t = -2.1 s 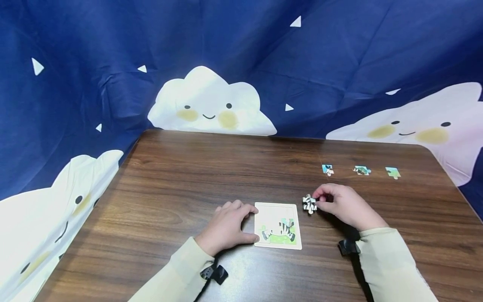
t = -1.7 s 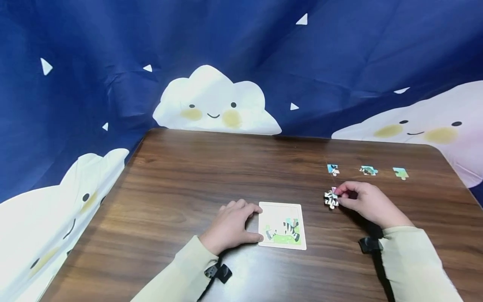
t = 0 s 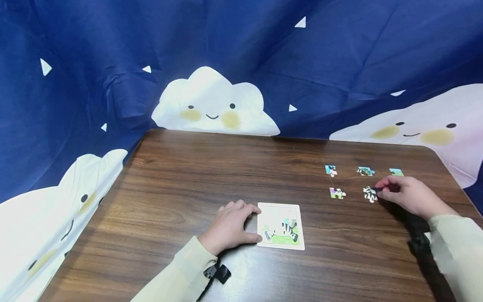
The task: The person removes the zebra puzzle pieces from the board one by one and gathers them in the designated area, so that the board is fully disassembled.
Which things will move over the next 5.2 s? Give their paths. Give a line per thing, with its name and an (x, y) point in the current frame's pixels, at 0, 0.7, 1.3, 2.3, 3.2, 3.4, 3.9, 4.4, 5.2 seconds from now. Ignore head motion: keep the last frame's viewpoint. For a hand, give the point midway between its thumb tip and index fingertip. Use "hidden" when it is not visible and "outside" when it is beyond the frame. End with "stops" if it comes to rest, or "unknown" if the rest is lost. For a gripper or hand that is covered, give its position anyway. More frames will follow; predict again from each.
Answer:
blue-green puzzle piece with zebra stripes: (290, 224) (290, 224) (290, 224) (289, 224) (288, 223) (288, 224) (296, 222) (325, 208) (376, 196)
right hand: (382, 190) (340, 204) (307, 221) (303, 226) (298, 227) (299, 227) (308, 223) (336, 209) (386, 196)

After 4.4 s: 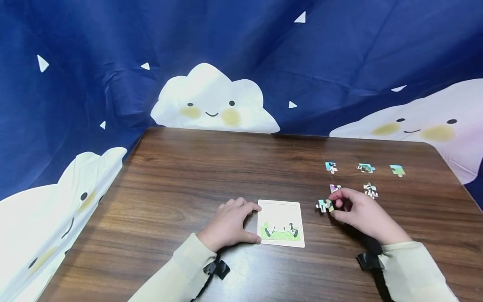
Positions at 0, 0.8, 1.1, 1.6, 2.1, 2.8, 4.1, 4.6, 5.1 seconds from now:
blue-green puzzle piece with zebra stripes: (325, 206) (377, 193) (391, 193) (402, 190) (402, 190) hidden (404, 191) stops
right hand: (336, 206) (387, 193) (401, 193) (414, 191) (415, 187) (379, 185) (290, 222) (280, 231) (280, 231)

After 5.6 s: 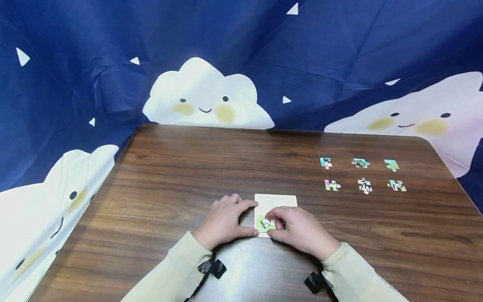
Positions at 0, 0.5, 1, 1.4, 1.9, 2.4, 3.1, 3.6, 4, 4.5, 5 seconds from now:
green corner puzzle piece with front hoof: (266, 223) (279, 217) (300, 215) (318, 213) (333, 211) stops
right hand: (274, 226) (288, 220) (309, 216) (326, 214) (342, 212) (343, 210) (314, 214) (292, 222) (285, 229) (287, 230) (289, 227)

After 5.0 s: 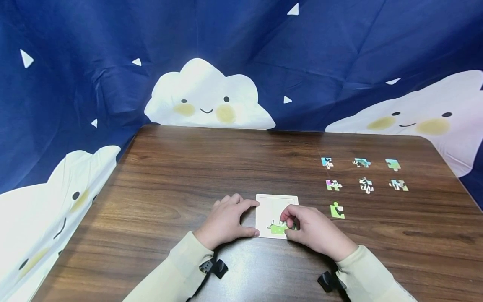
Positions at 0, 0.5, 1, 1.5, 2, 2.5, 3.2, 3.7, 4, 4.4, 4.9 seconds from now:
green-and-white edge puzzle piece: (278, 227) (287, 224) (309, 218) (331, 216) (366, 213) (371, 209) stops
right hand: (291, 226) (301, 223) (323, 222) (346, 216) (378, 212) (385, 205) (367, 207) (327, 214) (308, 220) (298, 225) (298, 222)

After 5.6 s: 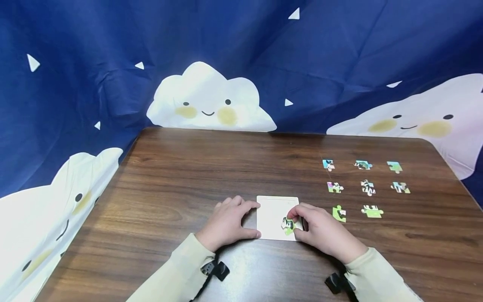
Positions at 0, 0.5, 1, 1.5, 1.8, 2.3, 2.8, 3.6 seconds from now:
green corner puzzle piece with striped hind leg: (288, 226) (287, 224) (298, 220) (333, 215) (355, 212) (389, 208) (413, 210) (409, 211)
right hand: (298, 224) (297, 224) (309, 220) (343, 217) (366, 212) (399, 210) (424, 206) (420, 208)

